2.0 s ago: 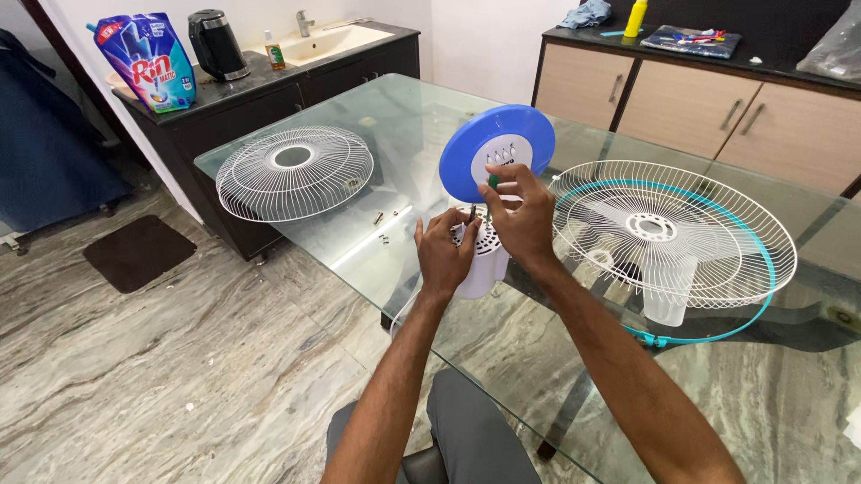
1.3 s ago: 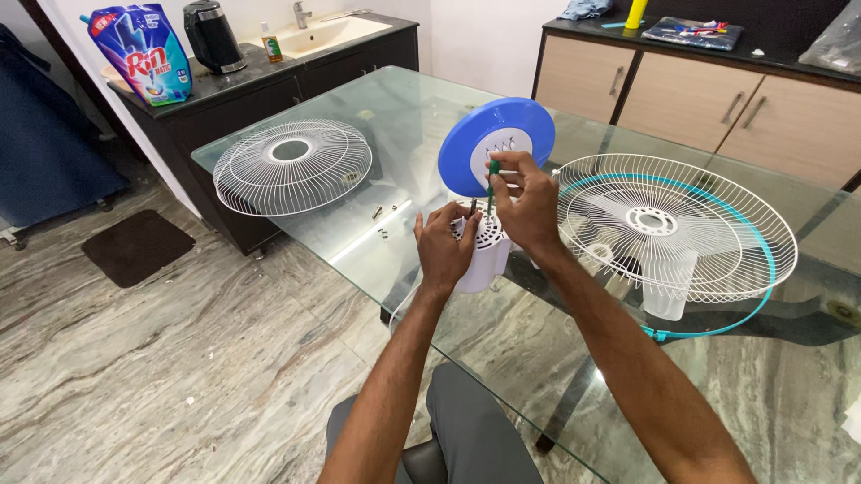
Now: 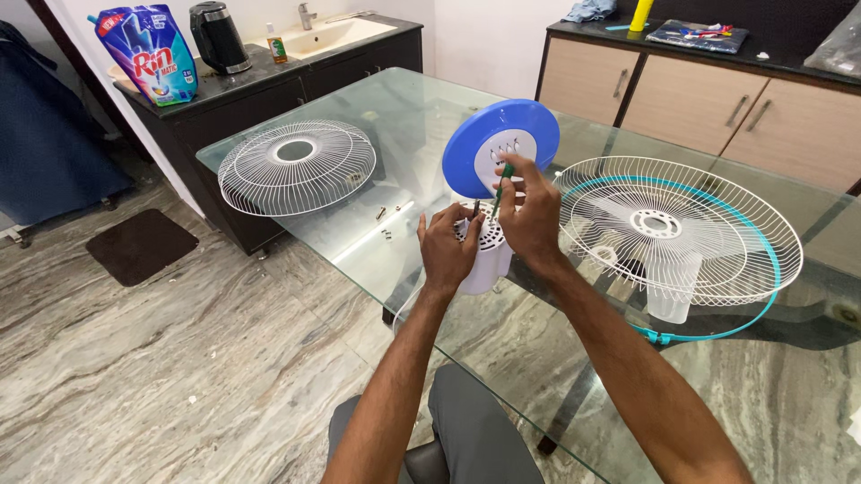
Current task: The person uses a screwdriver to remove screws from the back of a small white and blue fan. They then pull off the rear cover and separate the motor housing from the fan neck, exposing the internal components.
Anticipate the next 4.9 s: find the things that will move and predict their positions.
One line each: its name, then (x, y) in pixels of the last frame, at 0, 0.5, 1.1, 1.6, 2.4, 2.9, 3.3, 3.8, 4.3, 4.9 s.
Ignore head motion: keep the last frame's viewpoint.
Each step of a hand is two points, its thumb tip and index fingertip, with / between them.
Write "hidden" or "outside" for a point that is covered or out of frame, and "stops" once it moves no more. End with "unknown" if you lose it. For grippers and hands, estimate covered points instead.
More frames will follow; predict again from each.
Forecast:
green-handled screwdriver: (502, 190) (498, 190) (512, 175) (512, 196) (493, 200) (486, 204) (493, 213) stops
long metal screw: (381, 214) (381, 214) (381, 214) (381, 214) (381, 214) (381, 214) (381, 214) (335, 226) (342, 234) (379, 240)
left hand: (482, 218)/(474, 218) (481, 217)/(473, 219) (479, 217)/(470, 218) (498, 237)/(475, 214) (500, 242)/(478, 215) (502, 242)/(479, 212) (370, 229)/(325, 222) (349, 253)/(303, 231) (356, 252)/(323, 231) (370, 254)/(357, 231)
right hand: (504, 179)/(502, 154) (489, 181)/(504, 164) (511, 171)/(512, 151) (495, 209)/(498, 186) (492, 220)/(482, 185) (494, 219)/(481, 185) (504, 221)/(486, 187) (494, 209)/(484, 188) (509, 224)/(488, 191) (510, 226)/(491, 191)

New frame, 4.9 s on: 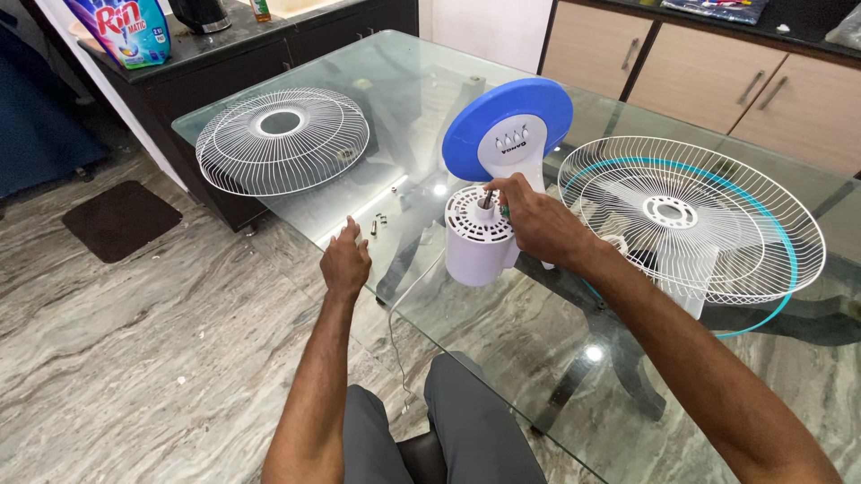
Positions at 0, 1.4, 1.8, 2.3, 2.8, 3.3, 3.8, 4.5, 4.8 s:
green-handled screwdriver: (504, 210) (524, 201) (525, 201) (523, 190) (505, 190) (496, 202) (499, 210) stops
long metal screw: hidden hidden hidden hidden (472, 203) (451, 209) (365, 238) (366, 227) (369, 223)
left hand: (364, 243)/(351, 219) (371, 245)/(356, 221) (370, 246)/(352, 218) (384, 216)/(359, 188) (472, 204)/(470, 181) (451, 203)/(450, 195) (370, 237)/(364, 236) (370, 231)/(366, 227) (370, 234)/(366, 229)
right hand: (517, 221)/(497, 183) (515, 207)/(510, 175) (516, 209)/(512, 176) (510, 195)/(505, 164) (493, 192)/(492, 154) (471, 209)/(477, 181) (475, 218)/(488, 204) stops

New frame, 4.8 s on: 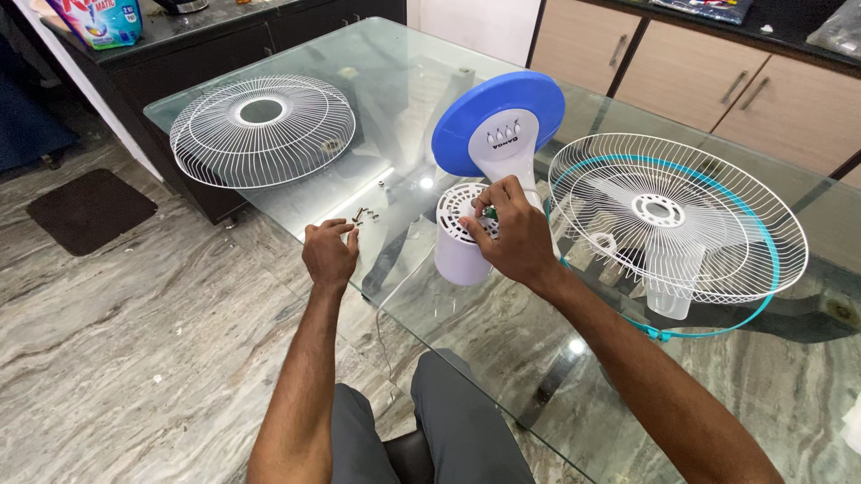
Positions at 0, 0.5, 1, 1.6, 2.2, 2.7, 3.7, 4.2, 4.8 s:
green-handled screwdriver: (490, 212) (500, 209) (544, 201) (528, 226) (529, 219) (548, 205) (538, 209) (534, 203) (536, 224)
left hand: (357, 232)/(353, 227) (357, 239)/(352, 231) (408, 230)/(389, 214) (481, 260)/(447, 198) (479, 251)/(438, 192) (492, 252)/(453, 172) (477, 251)/(468, 186) (488, 240)/(463, 183) (494, 240)/(460, 179)
right hand: (463, 223)/(482, 208) (466, 215)/(486, 206) (512, 191)/(517, 181) (495, 241)/(507, 191) (497, 239)/(501, 187) (568, 168)/(546, 172) (539, 195)/(537, 201) (521, 216)/(527, 203) (525, 234)/(523, 224)

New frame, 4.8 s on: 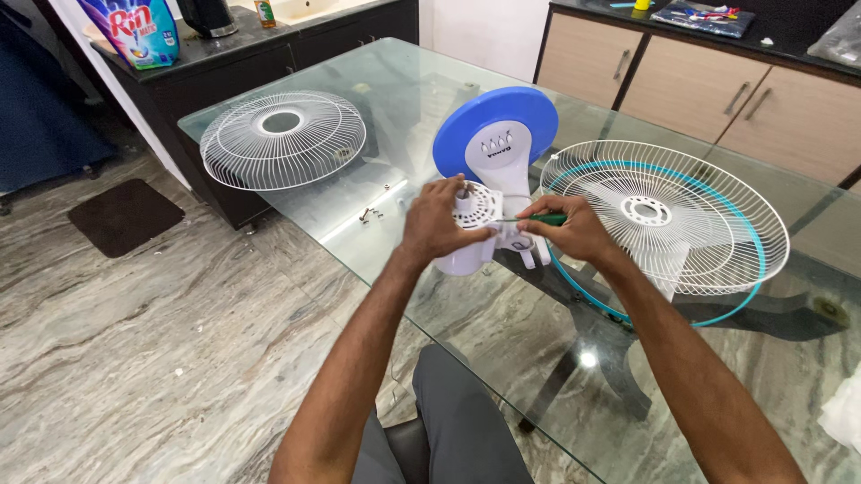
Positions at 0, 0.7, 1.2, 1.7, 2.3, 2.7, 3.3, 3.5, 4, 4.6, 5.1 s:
green-handled screwdriver: (530, 219) (527, 203) (513, 199) (518, 189) (523, 181) (525, 200) (517, 202) (516, 203) (515, 193) (500, 188) (499, 185)
left hand: (491, 235)/(460, 178) (490, 235)/(465, 183) (490, 233)/(463, 179) (487, 229)/(463, 189) (484, 228)/(459, 183) (480, 250)/(441, 174) (490, 242)/(435, 201) (498, 238)/(438, 199) (505, 236)/(437, 199) (496, 234)/(446, 200) (463, 212)/(461, 223)
right hand: (519, 229)/(518, 220) (519, 217)/(525, 207) (512, 208)/(513, 199) (509, 206)/(516, 197) (512, 193)/(522, 185) (515, 204)/(520, 198) (512, 204)/(508, 195) (509, 204)/(506, 197) (507, 187)/(509, 188) (492, 185)/(492, 185) (488, 180)/(490, 182)

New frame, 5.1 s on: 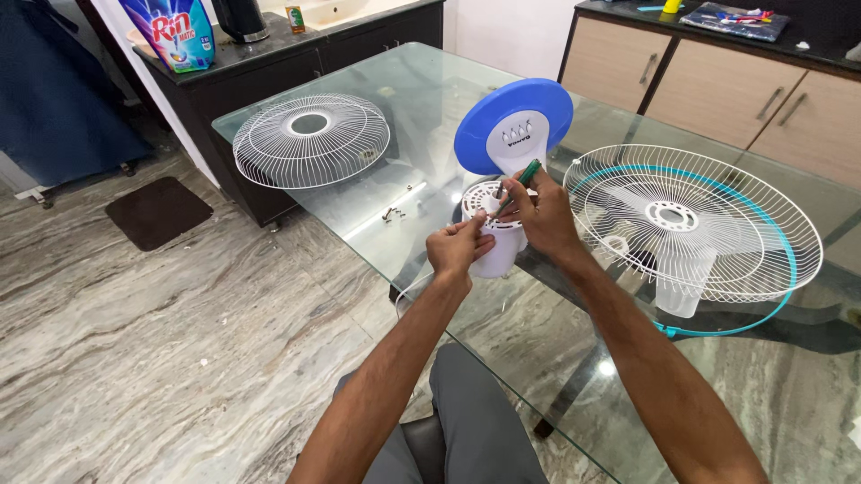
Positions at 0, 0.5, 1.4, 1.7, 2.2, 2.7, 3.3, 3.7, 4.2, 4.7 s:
green-handled screwdriver: (518, 188) (517, 189) (512, 192) (507, 192) (507, 191) (540, 204) (498, 269) (525, 243) (515, 212) (518, 213)
left hand: (480, 214)/(478, 226) (480, 215)/(476, 229) (474, 212)/(478, 228) (473, 212)/(476, 229) (473, 212)/(477, 228) (479, 214)/(477, 228) (485, 249)/(482, 226) (484, 245)/(481, 225) stops
right hand: (507, 182)/(508, 185) (514, 177)/(508, 181) (502, 186)/(501, 187) (497, 187)/(496, 187) (496, 187)/(495, 188) (537, 194)/(535, 192) (497, 283)/(505, 266) (517, 241)/(519, 232) (510, 225)/(517, 215) (502, 220)/(509, 213)

